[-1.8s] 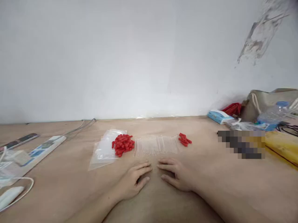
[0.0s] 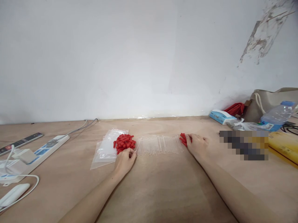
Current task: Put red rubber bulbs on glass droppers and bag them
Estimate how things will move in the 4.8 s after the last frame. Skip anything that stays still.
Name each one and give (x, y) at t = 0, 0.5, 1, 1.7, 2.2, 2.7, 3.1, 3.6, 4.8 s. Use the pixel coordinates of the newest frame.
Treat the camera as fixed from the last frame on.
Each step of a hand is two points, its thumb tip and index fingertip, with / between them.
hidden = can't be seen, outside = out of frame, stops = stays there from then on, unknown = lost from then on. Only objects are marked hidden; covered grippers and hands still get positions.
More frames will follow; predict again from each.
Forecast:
red rubber bulb: (189, 138) (174, 144) (167, 153) (163, 157) (162, 157) (162, 160) (163, 159) (164, 160) hidden
clear glass dropper tube: (136, 151) (148, 157) (150, 160) (152, 157) (151, 158) (151, 160) (152, 159) (153, 161) hidden
left hand: (135, 152)/(134, 156) (141, 159)/(139, 162) (152, 161)/(151, 160) (150, 158)/(150, 160) (151, 159)/(155, 158) (152, 161)/(155, 161) (153, 161)/(156, 159) (153, 161)/(155, 160) (152, 159)/(154, 153)
right hand: (187, 135)/(187, 138) (177, 146)/(177, 146) (168, 155)/(169, 156) (162, 160)/(159, 157) (162, 159)/(157, 159) (161, 161)/(158, 161) (160, 161)/(160, 161) (162, 162)/(161, 161) unknown

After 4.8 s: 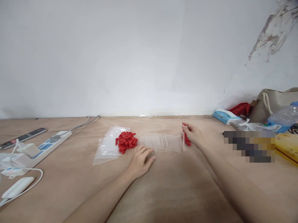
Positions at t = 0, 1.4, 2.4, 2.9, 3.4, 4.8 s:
red rubber bulb: hidden (189, 135) (166, 148) (165, 150) (165, 152) (179, 133)
clear glass dropper tube: hidden (144, 143) (153, 147) (154, 151) (154, 152) (169, 144)
left hand: (154, 157)/(155, 152) (143, 140)/(140, 140) (148, 147)/(147, 148) (151, 152)/(149, 154) (148, 153)/(156, 150) (152, 154)/(153, 145)

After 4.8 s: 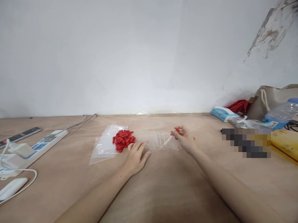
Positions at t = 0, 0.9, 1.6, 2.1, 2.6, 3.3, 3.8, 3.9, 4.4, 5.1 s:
clear glass dropper tube: (167, 142) (183, 141) (183, 140) (184, 140) (185, 140) hidden hidden hidden hidden hidden
red rubber bulb: hidden hidden hidden hidden (182, 124) (169, 130) (169, 149) (167, 148) (166, 148) (164, 153)
clear glass dropper tube: hidden hidden hidden hidden hidden hidden (145, 142) (146, 142) (147, 138) (153, 153)
left hand: (150, 152)/(151, 143) (149, 153)/(151, 150) (149, 154)/(151, 150) (149, 154)/(151, 150) (149, 153)/(151, 151) (140, 143)/(139, 142) (145, 139)/(141, 140) (144, 139)/(141, 140) (144, 141)/(142, 143) (144, 155)/(151, 152)
right hand: (172, 131)/(174, 129) (182, 132)/(183, 132) (182, 135)/(184, 141) (181, 137)/(184, 141) (192, 128)/(189, 127) (168, 131)/(168, 130) (169, 150)/(166, 148) (169, 151)/(167, 149) (168, 149)/(163, 147) (164, 155)/(161, 153)

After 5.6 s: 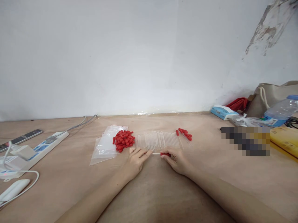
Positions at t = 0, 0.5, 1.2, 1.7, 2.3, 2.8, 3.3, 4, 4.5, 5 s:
red rubber bulb: (164, 154) (164, 157) (165, 151) (184, 125) (180, 131) stops
clear glass dropper tube: (153, 154) (153, 157) (154, 154) (184, 139) (182, 141) (184, 141) hidden hidden hidden hidden
red rubber bulb: hidden hidden hidden hidden hidden hidden (125, 137) (125, 140) (149, 149) (147, 154)
clear glass dropper tube: hidden hidden hidden hidden hidden hidden (178, 140) (165, 146) (161, 149) (159, 154)
left hand: (144, 156)/(153, 152) (147, 158)/(154, 156) (151, 160)/(157, 155) (150, 158)/(154, 152) (151, 160)/(153, 159) (150, 158)/(151, 157) (130, 141)/(129, 138) (128, 138)/(127, 141) (147, 152)/(145, 151) (149, 155)/(152, 154)
right hand: (163, 155)/(161, 157) (162, 158)/(160, 160) (161, 154)/(158, 150) (181, 126)/(182, 124) (186, 137)/(186, 140) (187, 145)/(190, 146) (180, 138)/(181, 140) (168, 149)/(163, 147) (165, 152)/(162, 151) (163, 156)/(158, 157)

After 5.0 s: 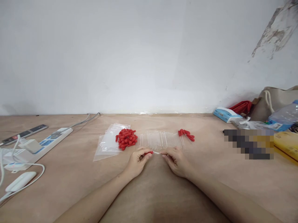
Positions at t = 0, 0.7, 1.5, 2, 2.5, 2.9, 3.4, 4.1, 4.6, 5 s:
red rubber bulb: (149, 153) (151, 159) (171, 128) (184, 131) stops
clear glass dropper tube: (161, 154) (162, 158) (180, 135) (187, 140) (188, 140) (188, 140) hidden hidden hidden hidden
red rubber bulb: hidden hidden hidden hidden hidden hidden hidden (192, 135) (191, 133) (180, 138)
left hand: (151, 154)/(154, 153) (153, 159)/(155, 159) (151, 156)/(151, 146) (153, 162)/(158, 155) (153, 162)/(157, 159) (153, 162)/(157, 159) (146, 151)/(148, 149) (142, 138)/(137, 136) (140, 139)/(137, 137) (143, 137)/(138, 139)
right hand: (165, 156)/(160, 156) (165, 158)/(161, 160) (179, 137)/(177, 139) (186, 137)/(186, 140) (191, 136)/(190, 137) (192, 136)/(192, 137) (191, 136)/(192, 137) (191, 136)/(189, 133) (190, 135)/(189, 130) (178, 141)/(177, 136)

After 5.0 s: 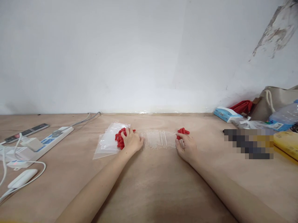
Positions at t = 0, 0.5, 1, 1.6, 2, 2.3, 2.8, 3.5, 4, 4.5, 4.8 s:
red rubber bulb: (179, 138) (177, 140) (166, 148) (164, 153) (163, 155) (163, 157) (162, 157) (189, 124) (187, 132) stops
clear glass dropper tube: (142, 142) (145, 142) (151, 151) (152, 153) (153, 154) (153, 155) (153, 156) (187, 138) (189, 141) hidden hidden
left hand: (142, 136)/(138, 138) (142, 137)/(139, 136) (147, 152)/(152, 149) (149, 154)/(153, 153) (147, 155)/(155, 153) (149, 156)/(155, 154) (151, 157)/(157, 156) (152, 155)/(154, 149) (152, 155)/(154, 153) (147, 148)/(146, 148) (149, 136)/(145, 137)
right hand: (178, 140)/(176, 136) (175, 142)/(174, 139) (165, 152)/(168, 150) (162, 156)/(160, 155) (163, 157)/(160, 157) (162, 158)/(161, 158) (161, 157)/(159, 157) (184, 124)/(186, 123) (187, 130)/(190, 132) (188, 136)/(192, 142) (184, 134)/(186, 138)

